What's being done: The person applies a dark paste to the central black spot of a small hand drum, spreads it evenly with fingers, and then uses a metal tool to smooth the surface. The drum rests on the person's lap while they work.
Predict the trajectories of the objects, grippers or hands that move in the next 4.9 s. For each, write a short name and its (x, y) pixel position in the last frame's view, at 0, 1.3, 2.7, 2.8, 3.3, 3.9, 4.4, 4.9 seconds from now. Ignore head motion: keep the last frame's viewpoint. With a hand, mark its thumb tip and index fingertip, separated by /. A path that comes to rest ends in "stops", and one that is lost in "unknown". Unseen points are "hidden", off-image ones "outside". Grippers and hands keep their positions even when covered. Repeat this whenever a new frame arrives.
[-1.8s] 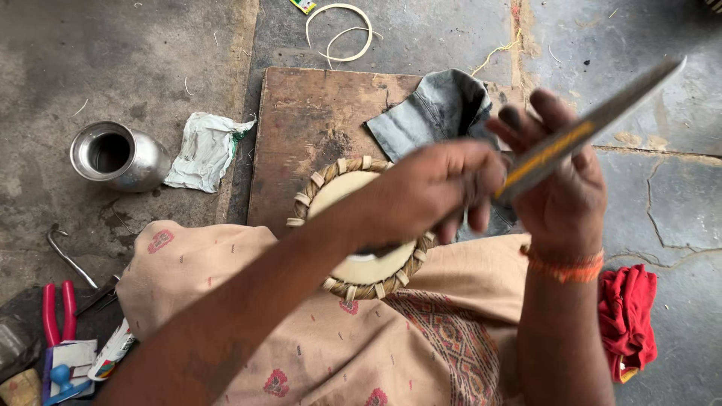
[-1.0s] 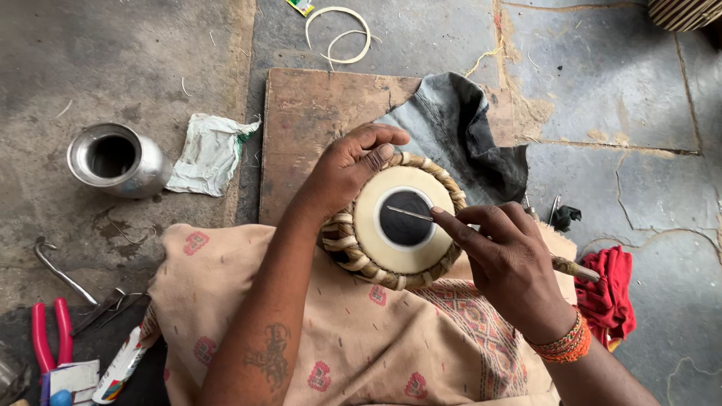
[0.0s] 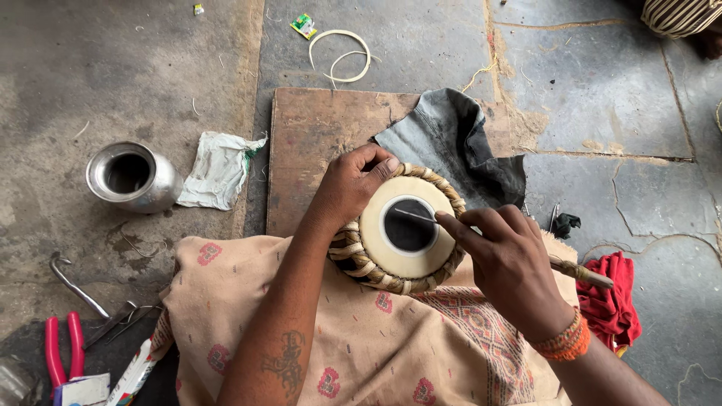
long metal scraping blade: (499, 246) (510, 251) (502, 281) (507, 267) (505, 252) (512, 283) (518, 258) (508, 258)
left hand: (397, 163)/(392, 166) (403, 171)/(406, 161) (393, 161)/(382, 157) (403, 165)/(397, 148) (401, 173)/(408, 165) (411, 180)/(411, 164) (389, 173)/(378, 167) (401, 175)/(404, 166)
right hand: (475, 251)/(436, 219) (475, 248)/(447, 219) (473, 271)/(440, 239) (473, 259)/(443, 231) (463, 247)/(437, 220) (477, 273)/(448, 241) (476, 251)/(450, 223) (471, 248)/(442, 216)

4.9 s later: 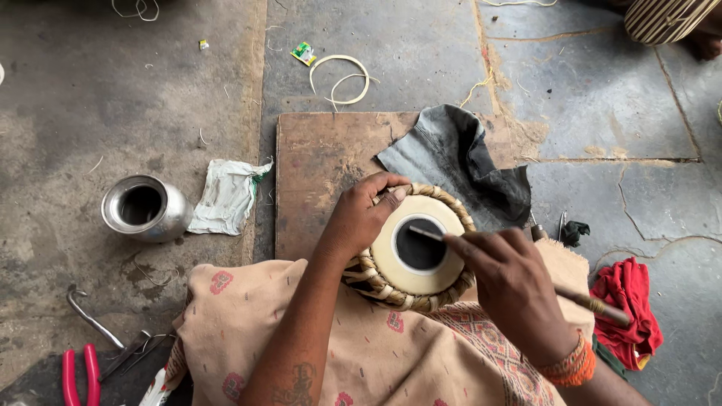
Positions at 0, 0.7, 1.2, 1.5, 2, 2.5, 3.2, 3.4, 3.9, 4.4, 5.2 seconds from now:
small hand drum with black spot: (413, 247) (415, 250) (417, 249) (418, 250) (416, 250) (415, 252) (414, 253) (413, 254) (402, 263) (396, 276) (395, 275)
long metal scraping blade: (514, 272) (512, 293) (513, 285) (516, 295) (528, 282) (518, 274) (512, 266) (510, 211) (499, 201) (487, 212) (503, 200)
stained grey cloth: (459, 166) (459, 166) (459, 166) (459, 166) (459, 166) (459, 166) (459, 166) (459, 166) (459, 166) (447, 177) (444, 181)
left hand: (404, 194)/(406, 184) (403, 194)/(400, 183) (401, 192)/(400, 186) (401, 192)/(400, 186) (397, 194)/(397, 189) (392, 194)/(389, 193) (390, 195)/(389, 193) (389, 195)/(386, 193) (377, 205)/(376, 201) (370, 217)/(372, 214) (369, 217)/(370, 214)
right hand: (477, 263)/(446, 233) (474, 286)/(439, 255) (474, 275)/(443, 248) (481, 284)/(448, 254) (491, 277)/(459, 248) (480, 269)/(450, 240) (476, 259)/(451, 236) (516, 221)/(512, 196) (496, 197)/(491, 191) (484, 208)/(486, 181) (495, 190)/(496, 190)

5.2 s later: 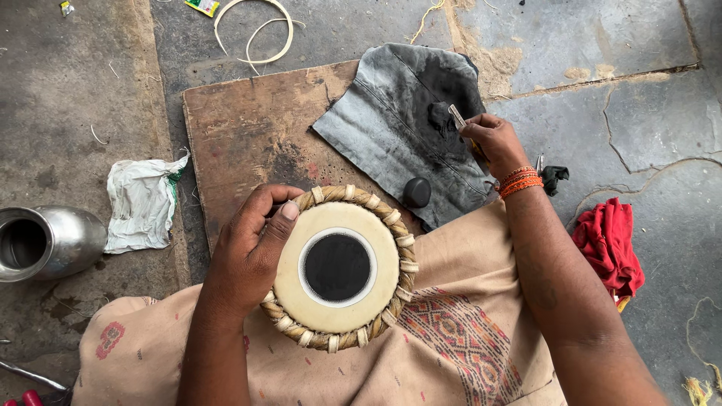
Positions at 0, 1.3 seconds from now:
long metal scraping blade: (473, 140) (465, 175)

